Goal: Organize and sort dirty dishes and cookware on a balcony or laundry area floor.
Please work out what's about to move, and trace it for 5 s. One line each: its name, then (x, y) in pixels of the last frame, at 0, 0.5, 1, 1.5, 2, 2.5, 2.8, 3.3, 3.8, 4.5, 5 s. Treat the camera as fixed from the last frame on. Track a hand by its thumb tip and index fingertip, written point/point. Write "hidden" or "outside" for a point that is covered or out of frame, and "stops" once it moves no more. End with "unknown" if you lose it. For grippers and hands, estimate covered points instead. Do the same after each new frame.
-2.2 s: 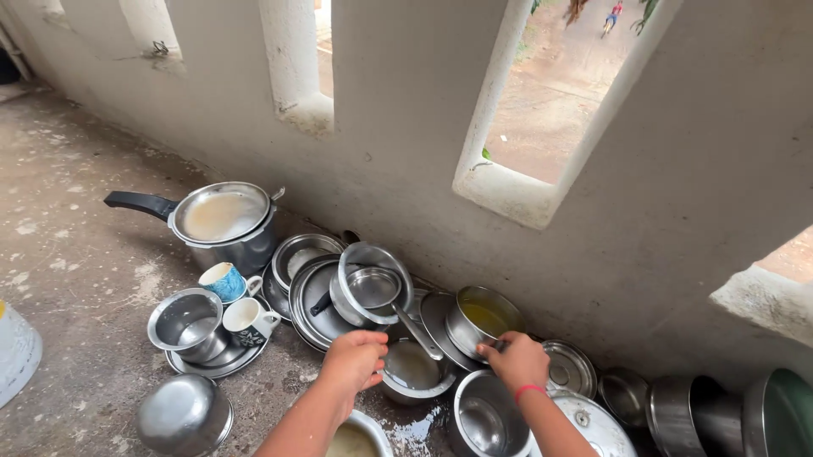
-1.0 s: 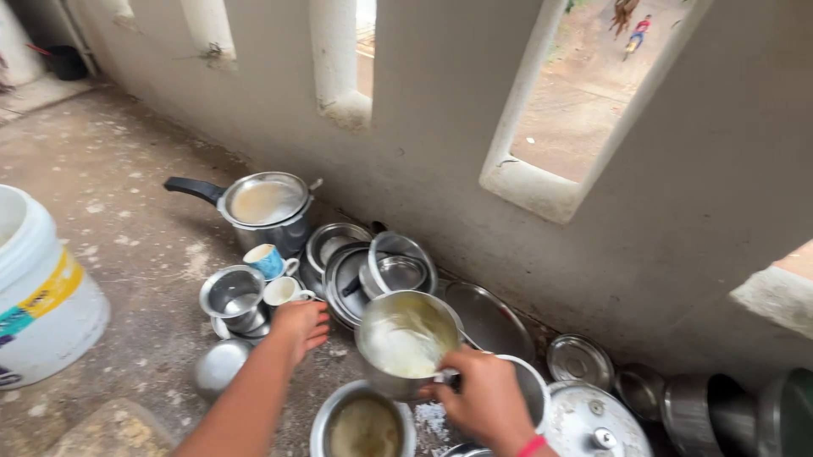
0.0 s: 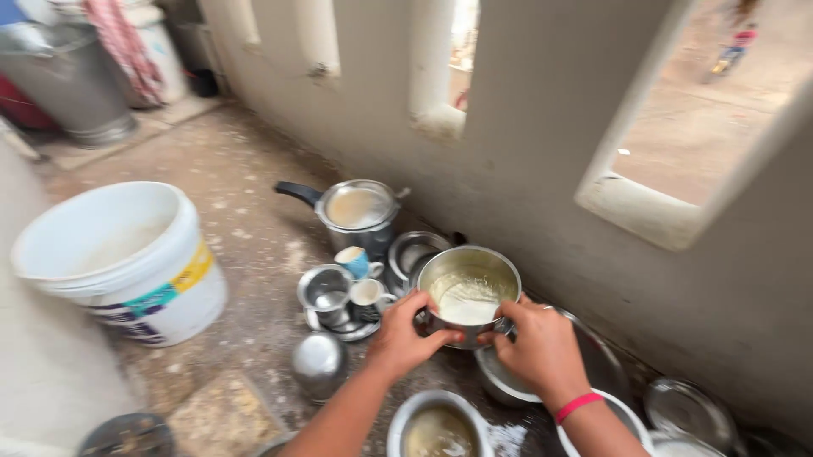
straight-sided steel pan: (467, 292) (241, 174) (39, 177) (351, 210) (609, 323) (745, 425) (711, 417) stops
large shallow steel plate: (594, 355) (594, 355) (594, 355) (594, 355) (594, 355) (594, 355) (598, 336) (637, 304) outside outside outside
wide-rimmed aluminium bowl: (440, 429) (440, 429) (440, 429) (440, 429) (440, 429) (440, 429) (440, 429) (440, 429) (440, 429) (440, 429) (440, 446)
left hand: (459, 338)/(430, 315) (248, 204)/(226, 210) (7, 208)/(77, 202) (323, 225)/(319, 233) (598, 337)/(580, 313) (493, 374)/(489, 365) (488, 402)/(483, 384) (480, 389)/(479, 384) (617, 430)/(616, 424) (461, 391)/(461, 381) (415, 417)/(412, 396)
right hand: (483, 337)/(494, 319) (388, 308)/(401, 254) (314, 253)/(287, 260) (436, 270)/(442, 255) (632, 358)/(650, 354) (717, 446)/(746, 456) (577, 371)/(587, 372) (648, 308)/(656, 304) (797, 452)/outside outside/(698, 438) outside

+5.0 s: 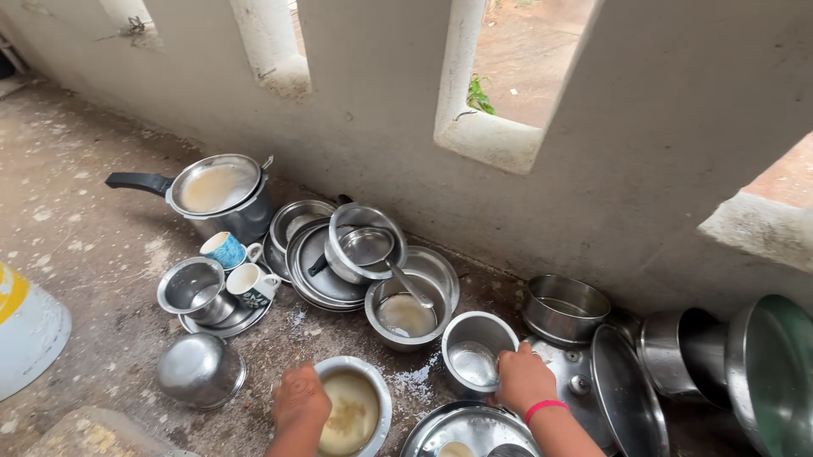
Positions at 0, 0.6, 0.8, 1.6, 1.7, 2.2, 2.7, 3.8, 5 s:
small deep steel pot: (479, 352) (414, 368) (380, 372) (353, 354) (352, 354) (353, 350) (351, 349) (355, 350) hidden
wide-rimmed aluminium bowl: (340, 409) (295, 384) (264, 349) (285, 305) (289, 305) (307, 309) (307, 311) (156, 261) outside
left hand: (314, 388)/(309, 369) (252, 370)/(254, 344) (218, 330)/(224, 302) (256, 273)/(267, 253) (264, 271)/(274, 253) (291, 278)/(297, 256) (295, 286)/(298, 261) (125, 285)/(104, 272) outside
right hand: (490, 403)/(500, 373) (436, 418)/(447, 383) (396, 427)/(417, 389) (353, 408)/(380, 377) (352, 408)/(379, 378) (351, 393)/(377, 375) (346, 391)/(374, 373) (366, 381)/(376, 367) outside

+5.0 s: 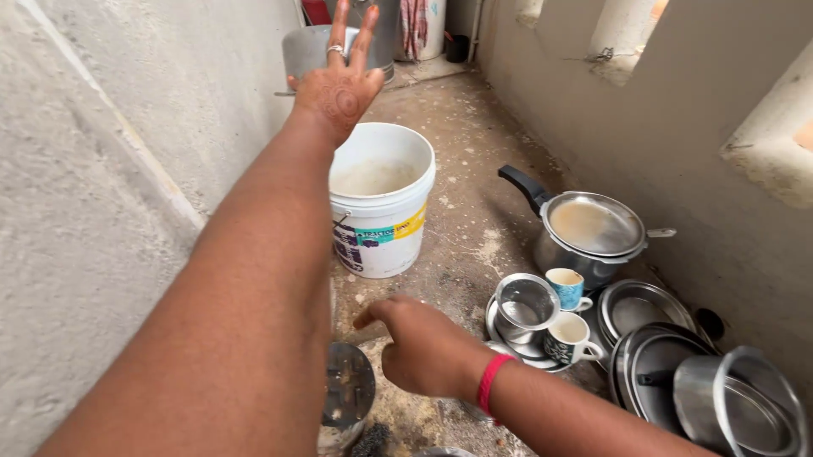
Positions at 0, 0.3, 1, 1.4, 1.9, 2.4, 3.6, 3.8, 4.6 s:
wide-rimmed aluminium bowl: (318, 57) (388, 118) outside outside outside stops
left hand: (339, 94)/(358, 82) (376, 116)/(384, 92) outside outside outside outside outside/(630, 437) outside/(609, 441) outside
right hand: (401, 354)/(362, 326) (537, 422)/(488, 392) outside outside outside outside outside outside (737, 443)/(732, 446)

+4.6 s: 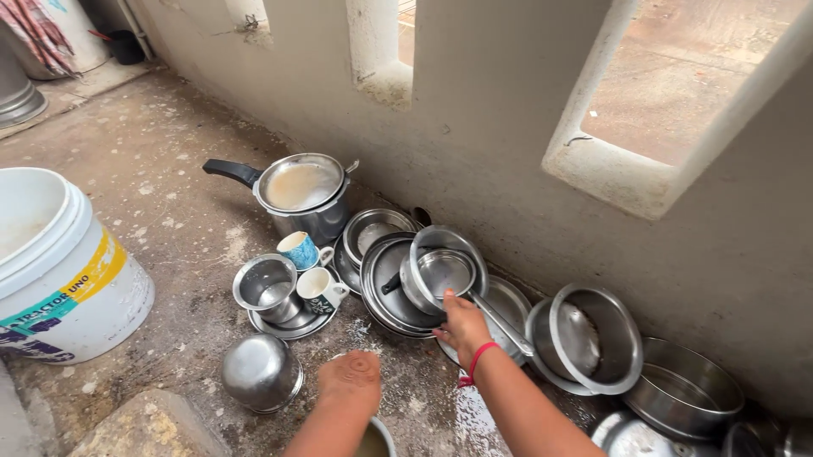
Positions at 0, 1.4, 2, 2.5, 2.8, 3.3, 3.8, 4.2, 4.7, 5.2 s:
small deep steel pot: (372, 439) outside stops
large aluminium pot: (442, 270) (492, 424) outside outside outside outside outside (499, 411) (466, 410) (506, 409)
small round steel lid: (446, 273) (493, 429) (616, 419) outside outside outside (689, 407) (715, 408) stops
steel ladle: (498, 322) (568, 399) (556, 404) (546, 408) (546, 408) (546, 408) (546, 408) (550, 403) (501, 406) (550, 407)
left hand: (361, 395)/(362, 386) (457, 431)/(439, 402) (571, 409)/(560, 368) outside outside outside (554, 400)/(548, 376) (472, 431)/(456, 419) (434, 426)/(411, 410) (462, 422)/(450, 410)
right hand: (446, 295)/(452, 297) (515, 432)/(531, 431) outside outside outside outside (721, 423)/(711, 418) (632, 387)/(628, 389) (554, 440)/(553, 426) outside

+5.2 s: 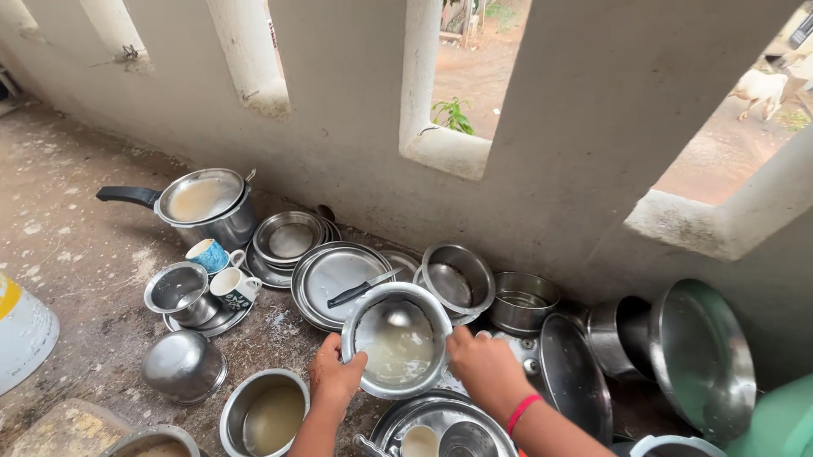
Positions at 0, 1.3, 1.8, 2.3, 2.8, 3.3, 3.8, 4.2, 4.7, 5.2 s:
large aluminium pot: (396, 339) (398, 341) (390, 340) (394, 348) (391, 341) (391, 334) (387, 330) stops
steel ladle: (426, 328) (421, 345) (409, 371) (422, 331) (405, 365) (407, 346) (409, 323) (417, 325) (410, 330) (426, 316)
left hand: (363, 356)/(353, 351) (367, 361)/(357, 359) (359, 362)/(350, 362) (364, 369)/(355, 367) (365, 364)/(356, 362) (360, 360)/(353, 358) (357, 358)/(348, 357) (360, 349)/(353, 347) stops
right hand: (463, 367)/(461, 354) (463, 386)/(456, 376) (461, 395)/(452, 390) (460, 368)/(447, 338) (453, 390)/(435, 360) (444, 380)/(433, 365) (445, 368)/(431, 335) (448, 369)/(440, 334) (445, 364)/(436, 329) (460, 346)/(445, 325)

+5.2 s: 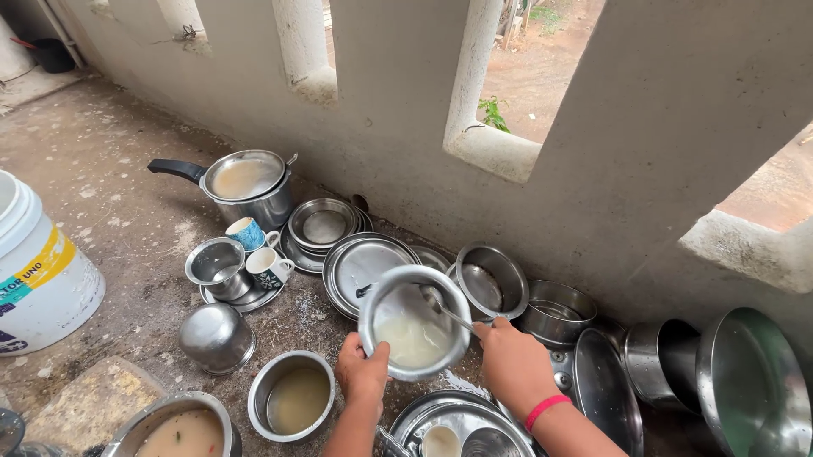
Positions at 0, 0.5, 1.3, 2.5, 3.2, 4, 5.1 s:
large aluminium pot: (414, 321) (386, 314) outside outside (531, 285) (555, 292) (556, 292)
steel ladle: (457, 317) (425, 316) (133, 181) (304, 215) (586, 289) (550, 286) (513, 289)
stack of steel plates: (368, 272) (368, 272) (368, 272) (368, 272) (368, 272) (368, 272) (397, 359)
black-handled knife: (365, 291) (365, 291) (365, 291) (365, 291) (365, 291) (365, 291) (422, 384)
left hand: (385, 346)/(377, 340) (356, 337)/(348, 333) outside outside (505, 300)/(498, 299) (422, 316)/(420, 307) (411, 421)/(406, 419)
right hand: (491, 352)/(476, 328) (456, 339)/(444, 328) (118, 198)/(107, 194) (287, 211)/(281, 218) (632, 299)/(621, 302) (558, 300)/(573, 287) (459, 412)/(456, 411)

